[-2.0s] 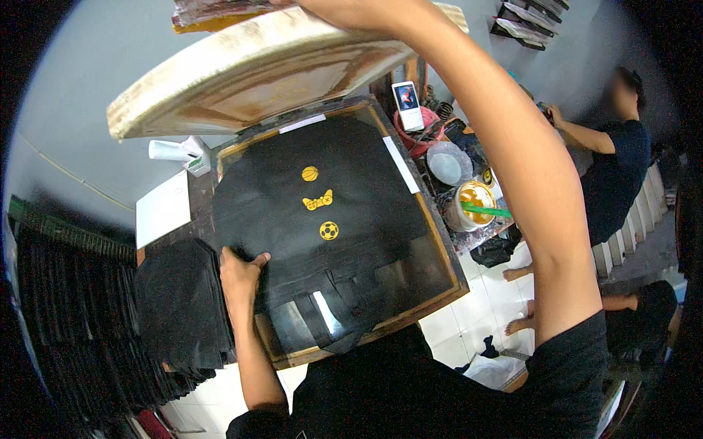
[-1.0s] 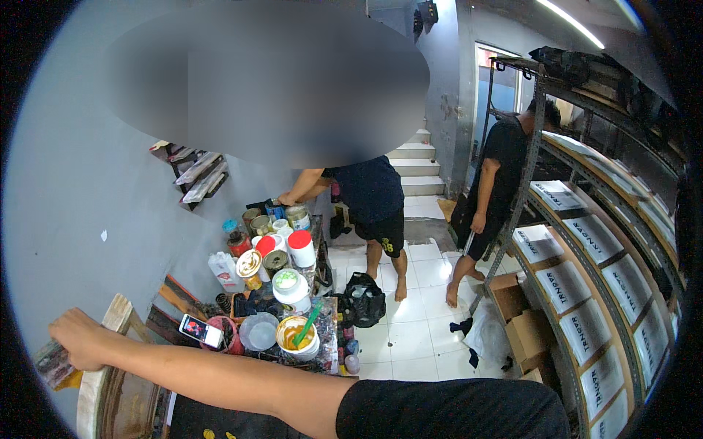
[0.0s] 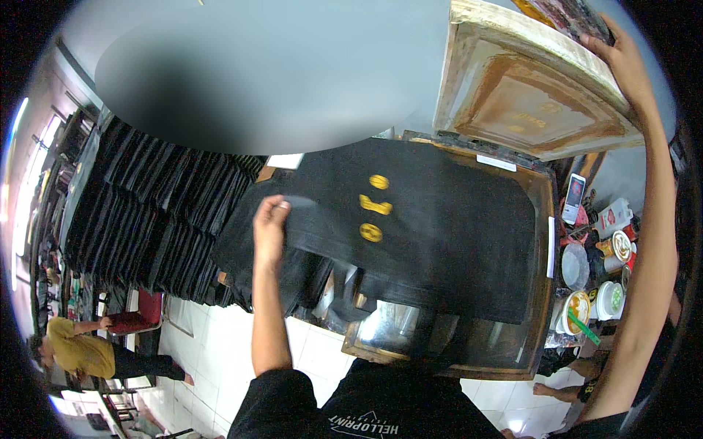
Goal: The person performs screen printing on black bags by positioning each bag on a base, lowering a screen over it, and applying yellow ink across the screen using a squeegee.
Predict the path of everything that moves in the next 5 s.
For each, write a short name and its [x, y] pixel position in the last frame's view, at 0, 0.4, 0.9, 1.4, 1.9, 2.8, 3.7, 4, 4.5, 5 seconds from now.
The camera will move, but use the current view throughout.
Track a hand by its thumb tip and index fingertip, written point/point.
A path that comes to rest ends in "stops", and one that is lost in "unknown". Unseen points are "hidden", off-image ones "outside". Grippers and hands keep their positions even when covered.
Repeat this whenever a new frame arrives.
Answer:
wooden screen printing frame: [533, 93] [534, 89] [504, 91] [505, 85] [507, 88] [494, 139] [471, 236] stops
ink-stained squeegee: [566, 16] [581, 25] [556, 8] outside outside [547, 76] [474, 267] [484, 171] [481, 176] [479, 227]
black tote bag: [368, 214] [302, 180] stops
black tote bag: [478, 252] [478, 252] [458, 246] [474, 242] [463, 237] [425, 219] stops
left hand: [288, 203]/[288, 200] [252, 163]/[236, 157] [508, 200]/[507, 176] [526, 184]/[523, 178] unknown
right hand: [585, 35]/[585, 16] [580, 33]/[580, 17] [578, 35]/[574, 23] [579, 23]/[570, 14] [574, 21]/[569, 14] [571, 101]/[563, 85] [488, 280]/[490, 266] [496, 178]/[495, 164] [485, 184]/[495, 173] [488, 237]/[499, 228]

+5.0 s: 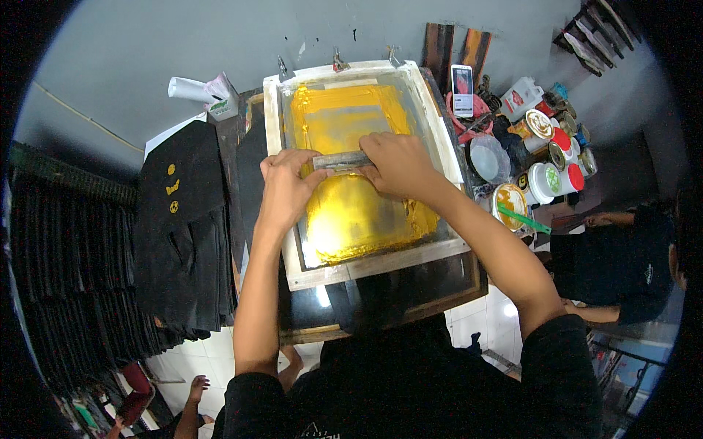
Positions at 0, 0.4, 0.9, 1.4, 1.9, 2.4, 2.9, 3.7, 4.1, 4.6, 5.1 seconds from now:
wooden screen printing frame: [360, 170] [360, 170] [364, 149] [347, 39] [344, 16] [336, 22] [323, 14] [312, 9] [315, 7] [368, 160] [358, 165]
ink-stained squeegee: [346, 162] [357, 244] [369, 204] outside hidden hidden hidden hidden hidden [368, 199] [371, 254]
black tote bag: [250, 181] [250, 181] [250, 181] [346, 185] [612, 84] stops
black tote bag: hidden hidden hidden hidden [316, 184] [336, 194] [348, 190] [361, 176] [361, 175] [384, 293] [384, 293]
left hand: [326, 173]/[315, 158] [340, 268]/[330, 241] [316, 272]/[214, 240] [297, 222]/[281, 222] [294, 290]/[284, 282] [307, 258]/[297, 234] [361, 176]/[342, 148] [425, 128]/[375, 90] [422, 115]/[369, 78] [320, 284]/[328, 279] [338, 281]/[341, 286]
right hand: [363, 169]/[372, 153] [383, 247]/[384, 235] [437, 217]/[420, 195] outside outside outside outside outside outside [407, 218]/[403, 192] [404, 253]/[390, 236]

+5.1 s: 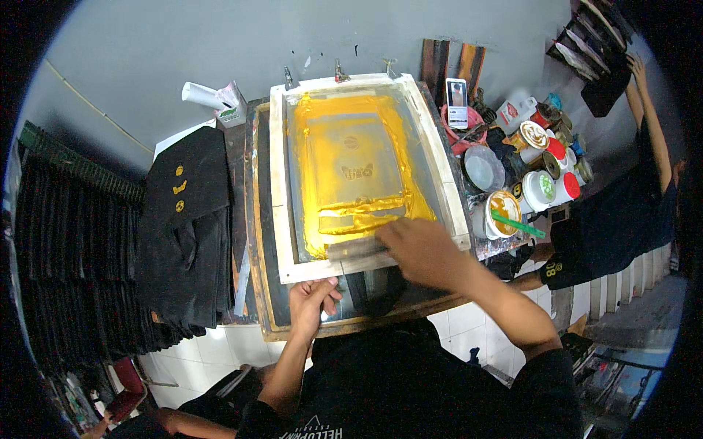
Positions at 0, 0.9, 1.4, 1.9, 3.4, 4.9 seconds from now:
wooden screen printing frame: [357, 170] [357, 166] [357, 166] [357, 166] [358, 25] [336, 32]
ink-stained squeegee: [365, 250] [333, 105] [338, 147] [355, 242] hidden outside
black tote bag: hidden hidden hidden hidden [184, 278] [339, 217]
left hand: [333, 279]/[336, 285] [317, 245]/[325, 249] [327, 156]/[319, 142] [343, 265]/[337, 240] [225, 281]/[207, 271] [421, 183]/[402, 188]
right hand: [396, 250]/[383, 233] [346, 112]/[352, 97] [359, 156]/[365, 140] [386, 251]/[381, 237] outside outside

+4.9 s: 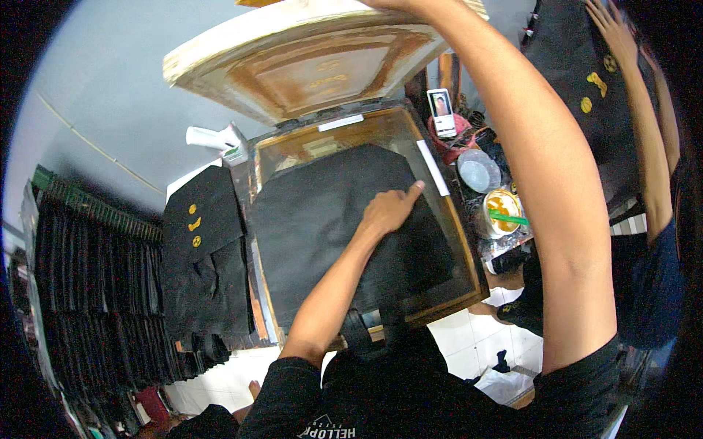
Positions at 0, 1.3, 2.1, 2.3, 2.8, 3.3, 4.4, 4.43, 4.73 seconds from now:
wooden screen printing frame: [319, 64] [307, 57] [310, 58] [310, 58] [312, 60] [317, 58] [357, 190] stops
ink-stained squeegee: [258, 2] outside outside outside outside outside [354, 260] [353, 259] [343, 183]
black tote bag: [346, 236] [360, 204] [358, 210] [361, 206] [362, 204] [364, 203] [379, 308] stops
left hand: [420, 194]/[403, 202] [369, 129]/[367, 123] [412, 154]/[377, 127] [415, 149]/[377, 124] [414, 149]/[370, 124] [414, 142]/[370, 115] [344, 295]/[355, 288] stops
right hand: outside outside outside outside outside outside [385, 255]/[381, 246] [384, 254]/[380, 245] [363, 184]/[356, 171]

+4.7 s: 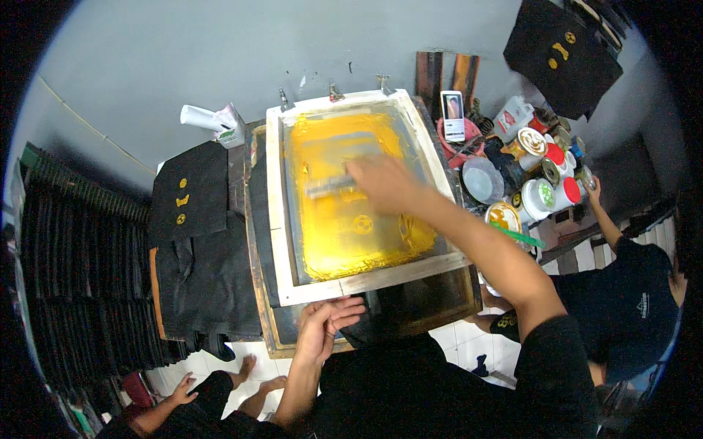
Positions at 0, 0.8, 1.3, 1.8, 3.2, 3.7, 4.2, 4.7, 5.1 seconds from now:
wooden screen printing frame: [354, 192] [353, 194] [353, 194] [353, 194] [332, 46] [320, 45] [322, 44] stops
ink-stained squeegee: [341, 184] [327, 147] [343, 233] [355, 263] outside outside outside outside outside
black tote bag: hidden hidden hidden hidden [302, 207] [350, 206] [346, 214] [345, 210] [346, 206]
left hand: [336, 305]/[348, 296] [312, 156]/[308, 137] [331, 244]/[326, 228] [322, 301]/[293, 266] [275, 221]/[269, 216] [367, 131]/[363, 121] [411, 152]/[382, 118] [415, 151]/[372, 119] [415, 151]/[373, 117]
right hand: [361, 186]/[355, 172] [343, 156]/[347, 140] [369, 235]/[371, 221] [387, 266]/[378, 253] outside outside outside outside outside

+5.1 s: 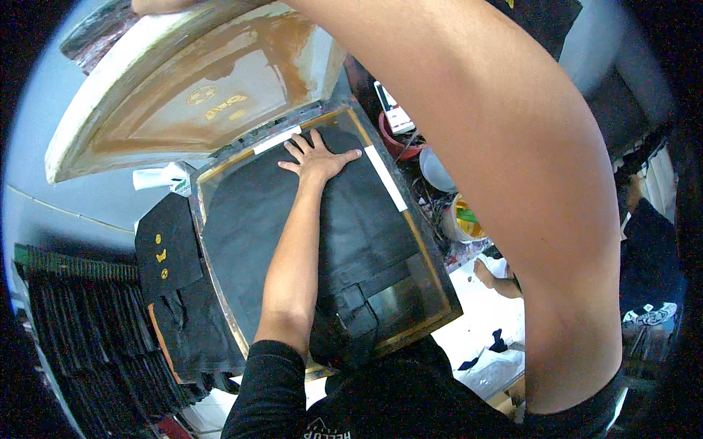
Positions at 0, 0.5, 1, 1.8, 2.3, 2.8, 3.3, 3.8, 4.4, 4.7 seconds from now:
wooden screen printing frame: [203, 97] [222, 125] [303, 223] [308, 224] [298, 226] [298, 226] [298, 226] [247, 230] [231, 89] [233, 89]
ink-stained squeegee: [101, 35] [117, 87] [294, 263] [263, 156] [263, 159] [276, 217] [317, 294] [213, 208] hidden hidden
black tote bag: [310, 225] [223, 255] [223, 255] [223, 255] [223, 255] [223, 255] [223, 255] [223, 255] [306, 261] [326, 286]
left hand: [360, 155]/[310, 130] [307, 159]/[289, 141] [304, 329]/[318, 323] [304, 338]/[323, 322] [247, 238]/[244, 225] [262, 230]/[252, 217] [302, 333]/[270, 300] [233, 292]/[188, 276] [256, 309]/[257, 310] [251, 334]/[247, 336]
right hand: outside [159, 77]/[169, 60] [317, 268]/[309, 252] [272, 150]/[266, 136] [273, 161]/[276, 142] [301, 213]/[298, 198] [346, 297]/[333, 287] [283, 199]/[235, 176] [186, 1]/outside outside

